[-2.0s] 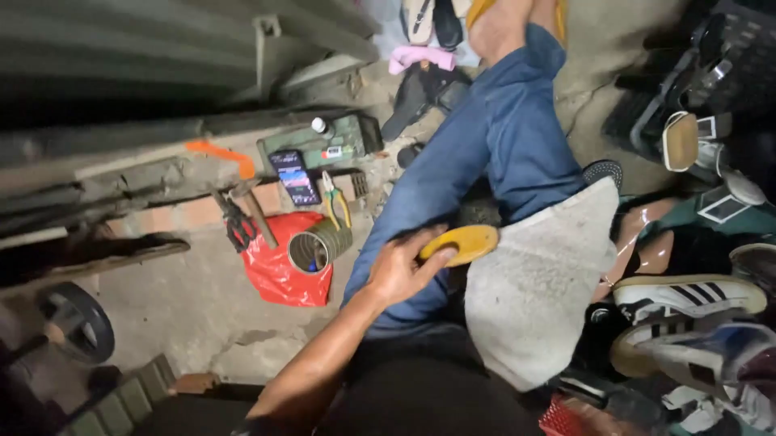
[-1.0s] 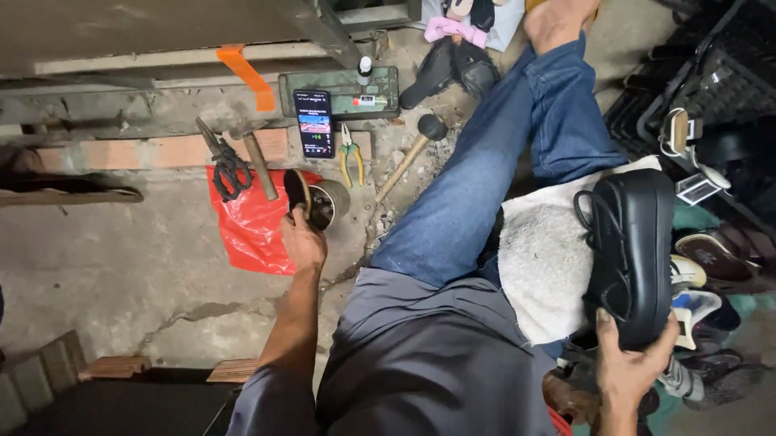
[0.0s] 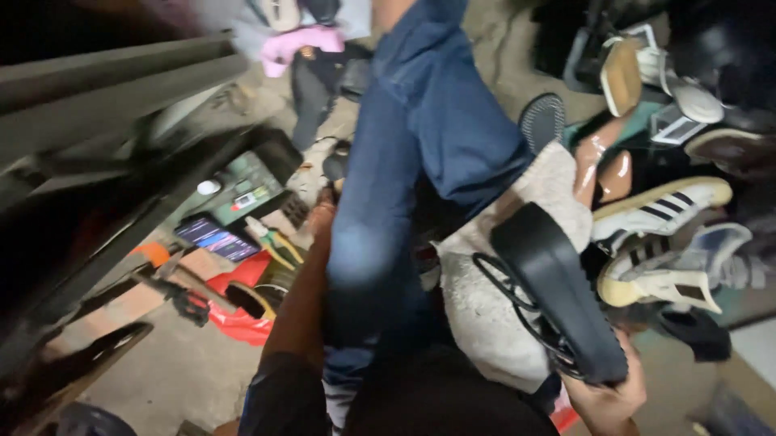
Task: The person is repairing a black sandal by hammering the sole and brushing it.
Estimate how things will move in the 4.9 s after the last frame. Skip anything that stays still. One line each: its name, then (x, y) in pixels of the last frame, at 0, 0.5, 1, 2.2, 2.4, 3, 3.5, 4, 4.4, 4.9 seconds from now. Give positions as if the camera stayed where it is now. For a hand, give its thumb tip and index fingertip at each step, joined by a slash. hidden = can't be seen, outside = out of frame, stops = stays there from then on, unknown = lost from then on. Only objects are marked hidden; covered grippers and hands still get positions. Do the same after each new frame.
black platform sandal: (555, 294) (527, 284) (522, 338) (538, 334) (535, 330) (551, 356) (567, 365) (524, 297) (530, 303) (536, 300)
rubber mallet with wooden handle: (337, 170) (298, 164) (512, 419) (487, 329) (446, 320) (485, 327) (497, 320) (477, 299) (401, 255) (413, 242)
left hand: (334, 191)/(320, 192) (308, 209)/(300, 199) (474, 432)/(479, 407) (471, 374)/(464, 372) (463, 362)/(455, 360) (472, 366)/(456, 379) (488, 360)/(489, 339) (461, 338)/(453, 347) (425, 303)/(437, 331) (419, 272)/(428, 292)
right hand: (552, 348)/(606, 321) (539, 348)/(587, 321) (534, 381)/(579, 359) (528, 367)/(574, 334) (531, 361)/(574, 332) (554, 385)/(591, 364) (555, 426)/(601, 371) (529, 325)/(559, 280) (534, 332)/(560, 286) (540, 331)/(564, 279)

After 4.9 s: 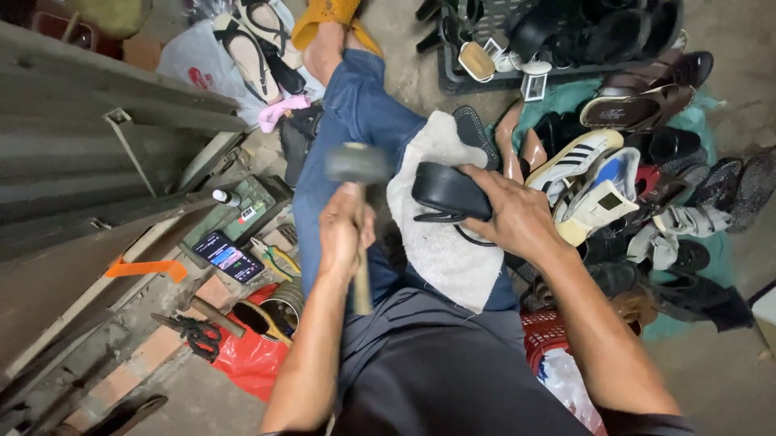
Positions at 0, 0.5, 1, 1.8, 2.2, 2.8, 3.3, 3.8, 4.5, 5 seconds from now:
black platform sandal: (451, 194) (482, 199) (514, 209) (558, 244) (525, 235) (492, 230) (489, 227) (470, 181) (459, 185) (441, 186)
rubber mallet with wooden handle: (358, 176) (347, 177) (396, 192) (468, 221) (424, 193) (456, 233) (461, 231) (493, 218) (486, 208) (482, 229)
left hand: (363, 190)/(372, 203) (367, 207)/(379, 216) (408, 235)/(412, 269) (449, 245)/(453, 263) (434, 234)/(433, 249) (445, 251)/(445, 240) (450, 247)/(444, 216) (473, 241)/(464, 205) (473, 233)/(467, 197) (458, 247)/(453, 211)
right hand: (465, 221)/(461, 170) (466, 241)/(484, 163) (477, 254)/(536, 172) (527, 272)/(595, 219) (506, 267)/(586, 218) (484, 259)/(540, 231) (496, 274)/(545, 231) (484, 244)/(511, 199) (484, 234)/(506, 205) (474, 235)/(495, 200)

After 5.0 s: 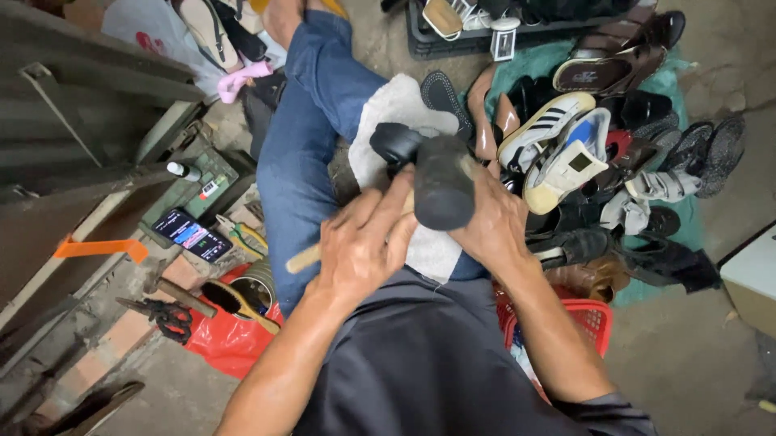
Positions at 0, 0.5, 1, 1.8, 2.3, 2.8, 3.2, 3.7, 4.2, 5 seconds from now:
black platform sandal: (403, 148) (430, 164) (428, 163) (433, 142) (449, 175) (445, 168) (459, 155) (468, 127) (460, 121) (446, 129)
rubber mallet with wooden handle: (439, 185) (385, 156) (355, 131) (348, 128) (361, 143) (391, 175) (402, 193) (388, 202) (400, 194) (402, 189)
left hand: (414, 205)/(409, 167) (374, 187)/(370, 164) (339, 151)/(350, 165) (330, 144)/(351, 145) (351, 164)/(364, 185) (382, 197)/(378, 213) (391, 222)/(384, 235) (381, 223)/(383, 208) (386, 220)/(384, 203) (390, 219)/(386, 221)
right hand: (438, 197)/(459, 160) (423, 187)/(447, 150) (423, 185)/(451, 150) (422, 146)/(447, 125) (454, 116)/(454, 138) (466, 111)/(463, 114) (490, 114)/(457, 115) (482, 112)/(480, 119) (460, 120)/(477, 110) (448, 125)/(462, 112)

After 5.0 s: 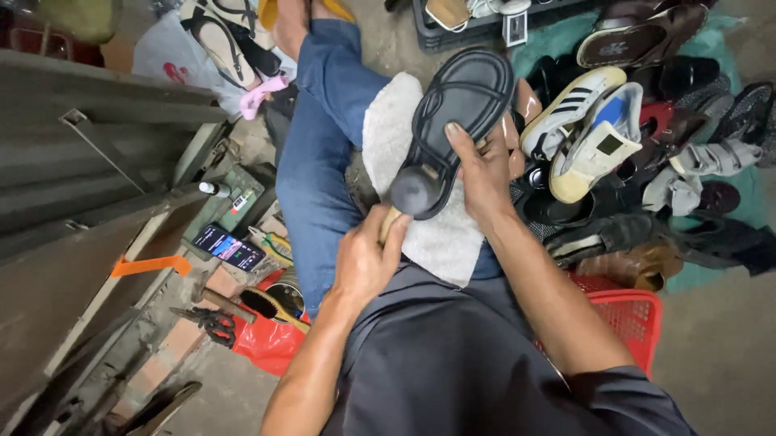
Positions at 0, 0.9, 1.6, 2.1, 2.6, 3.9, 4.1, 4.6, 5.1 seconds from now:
black platform sandal: (455, 127) (428, 172) (424, 184) (435, 201) (439, 200) (459, 204) stops
rubber mallet with wooden handle: (412, 194) (396, 184) (425, 164) (421, 183) (393, 160) (397, 144) (393, 144) (421, 158) (433, 179)
left hand: (402, 225)/(398, 226) (391, 215)/(384, 219) (415, 200)/(413, 194) (402, 212)/(401, 209) (383, 187)/(384, 188) (392, 173)/(388, 161) (388, 174)/(384, 162) (416, 195)/(409, 165) (419, 208)/(413, 181)
right hand: (455, 124)/(471, 108) (449, 104)/(452, 89) (445, 113)/(446, 100) (435, 122)/(432, 111) (446, 143)/(458, 119) (439, 170)/(440, 132) (467, 192)/(465, 158) (479, 224)/(474, 186) (477, 221)/(473, 186)

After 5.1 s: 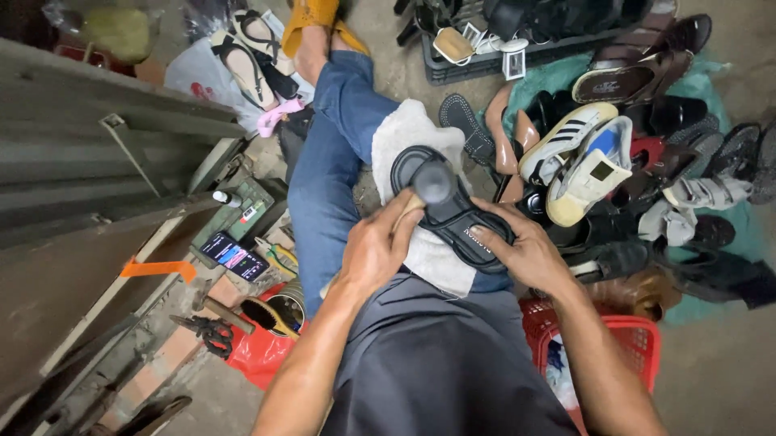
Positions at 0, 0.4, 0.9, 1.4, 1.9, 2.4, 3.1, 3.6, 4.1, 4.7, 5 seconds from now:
black platform sandal: (453, 208) (452, 198) (453, 193) (480, 200) (600, 226) (459, 214) (451, 194) (472, 215) (454, 202) (428, 202) (430, 205)
rubber mallet with wooden handle: (432, 185) (389, 222) (426, 235) (361, 217) (355, 219) (359, 217) (488, 248) (439, 234) (430, 215) (378, 199) (373, 208)
left hand: (417, 212)/(412, 187) (385, 252)/(388, 247) (408, 256)/(402, 232) (367, 243)/(364, 235) (359, 243)/(362, 234) (360, 243)/(364, 238) (468, 285)/(463, 270) (435, 264)/(432, 243) (415, 247)/(410, 217) (368, 235)/(373, 207) (361, 240)/(358, 204)
right hand: (472, 228)/(470, 194) (477, 222)/(474, 194) (484, 214)/(482, 191) (516, 224)/(514, 220) (620, 321)/(690, 278) (498, 261)/(525, 222) (496, 241)/(527, 206) (489, 245)/(515, 202) (476, 241)/(493, 190) (456, 232)/(446, 180) (453, 234)/(444, 175)

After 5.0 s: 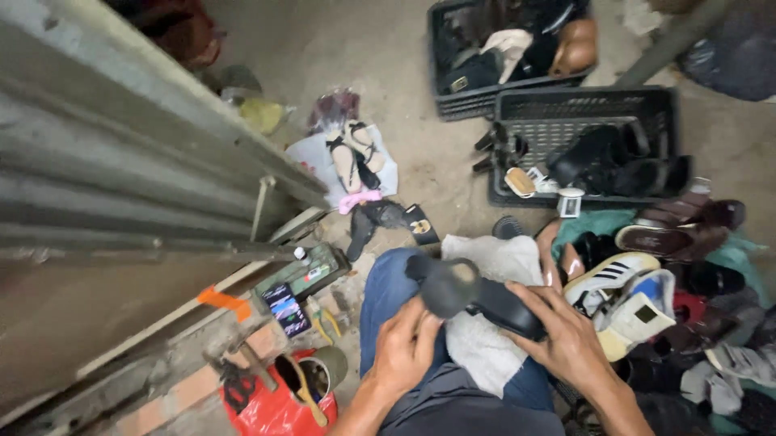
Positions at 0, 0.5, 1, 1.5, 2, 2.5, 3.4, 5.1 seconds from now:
black platform sandal: (491, 300) (490, 288) (470, 283) (456, 285) (438, 277) (467, 274) (571, 299) (569, 265)
rubber mallet with wooden handle: (449, 289) (433, 278) (437, 275) (408, 276) (366, 266) (379, 258) (493, 276) (325, 328)
left hand: (434, 312)/(436, 284) (424, 303)/(423, 291) (431, 300)/(429, 285) (399, 300)/(410, 300) (365, 289)/(382, 281) (384, 284)/(399, 280) (466, 300)/(474, 323) (330, 350)/(326, 346)
right hand: (506, 331)/(508, 278) (513, 328)/(511, 276) (470, 314)/(476, 254) (451, 298)/(461, 268) (447, 295)/(444, 258) (469, 289)/(470, 251) (549, 310)/(586, 278) (633, 270)/(627, 262)

